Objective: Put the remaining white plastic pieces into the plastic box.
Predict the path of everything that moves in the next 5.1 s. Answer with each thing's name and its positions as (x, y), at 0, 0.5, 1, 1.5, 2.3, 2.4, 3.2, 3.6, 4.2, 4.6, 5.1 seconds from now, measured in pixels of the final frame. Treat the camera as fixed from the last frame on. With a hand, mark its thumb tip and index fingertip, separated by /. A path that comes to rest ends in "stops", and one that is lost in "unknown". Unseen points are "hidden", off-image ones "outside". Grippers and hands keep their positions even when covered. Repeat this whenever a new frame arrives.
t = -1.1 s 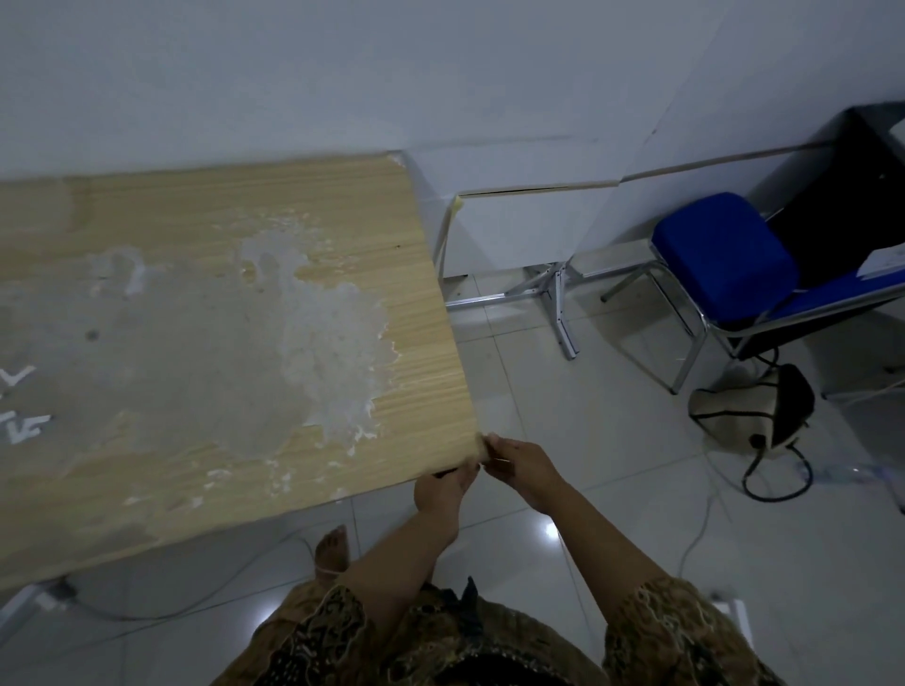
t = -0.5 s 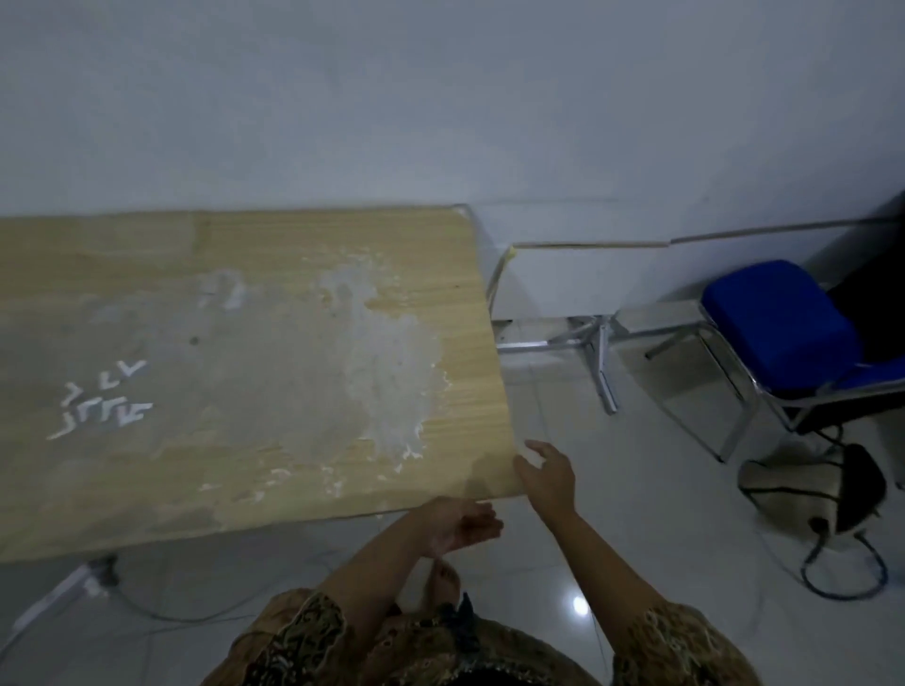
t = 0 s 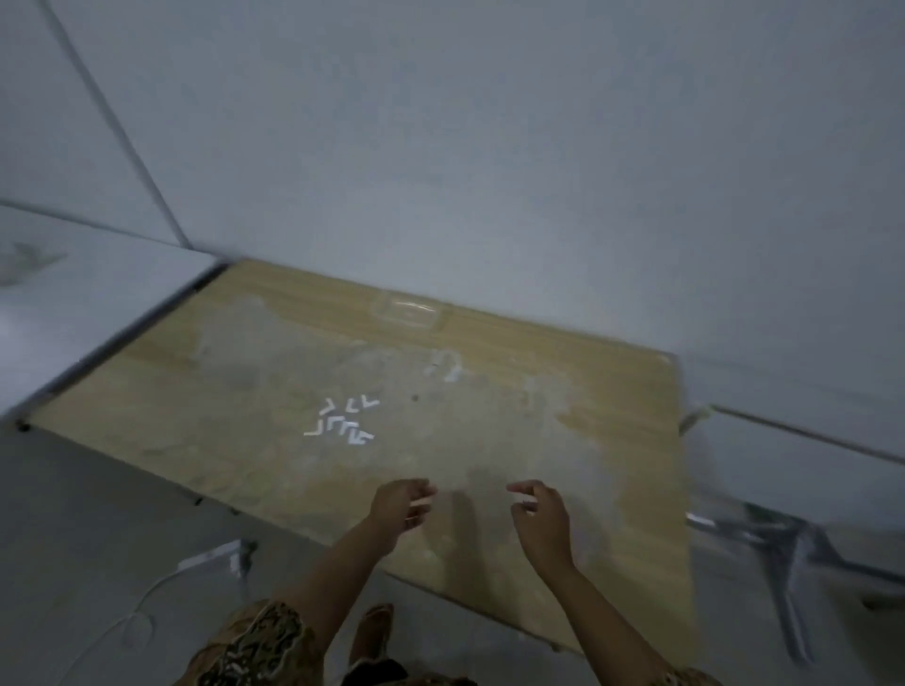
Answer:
white L-shaped plastic piece: (328, 406) (328, 406) (328, 402) (316, 400) hidden hidden hidden (316, 368) (376, 327) (410, 304) (410, 304)
white L-shaped plastic piece: (317, 430) (317, 430) (317, 430) (317, 430) (315, 426) (313, 426) (313, 416) (308, 380) (366, 333) (398, 307) (398, 307)
white L-shaped plastic piece: (369, 403) (369, 403) (369, 403) (363, 400) hidden hidden hidden hidden hidden hidden (417, 297)
white L-shaped plastic piece: (352, 407) (352, 407) (352, 407) (352, 407) (349, 406) (349, 410) hidden hidden hidden hidden (416, 309)
white L-shaped plastic piece: (334, 421) (334, 421) (334, 421) (334, 421) (334, 421) (334, 421) (329, 424) (327, 403) (420, 341) (420, 307) (399, 319)
left hand: (425, 485)/(431, 487) (308, 401)/(301, 409) (329, 405)/(322, 399) (313, 395)/(313, 398) (304, 423)/(302, 424) (299, 423)/(295, 424) (302, 406)/(297, 411) (309, 361)/(303, 367) (405, 284)/(407, 289) (378, 284)/(382, 280) (365, 322)/(365, 321)
right hand: (519, 510)/(508, 493) (390, 447)/(376, 438) (377, 438)/(364, 429) (357, 396)/(362, 388) (351, 395)/(351, 399) (352, 399)/(348, 402) (334, 416)/(328, 419) (330, 399)/(329, 395) (418, 334)/(417, 335) (418, 295)/(419, 300) (407, 298)/(408, 298)

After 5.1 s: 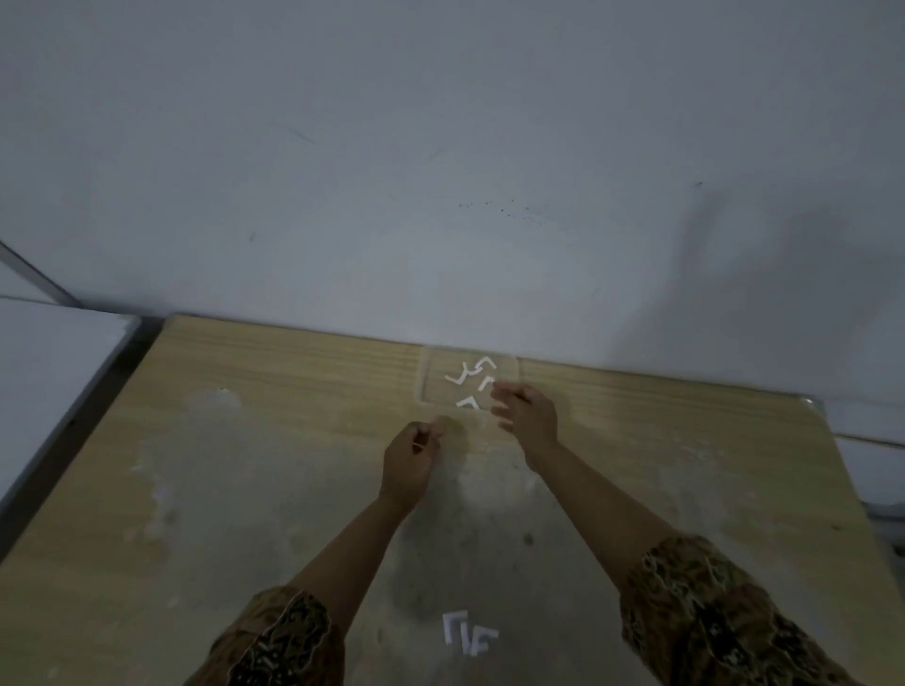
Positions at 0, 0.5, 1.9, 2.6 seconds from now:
white L-shaped plastic piece: (452, 622) (456, 617) (467, 656) (440, 401)
white L-shaped plastic piece: (467, 641) (467, 641) (454, 665) (444, 418)
white L-shaped plastic piece: (482, 636) (482, 636) (519, 644) (501, 426)
left hand: (436, 439)/(439, 442) (467, 631)/(452, 598) (470, 640)/(468, 640) (449, 406)/(437, 413)
right hand: (497, 394)/(494, 390) (505, 613)/(495, 608) (528, 641)/(541, 650) (509, 436)/(510, 433)

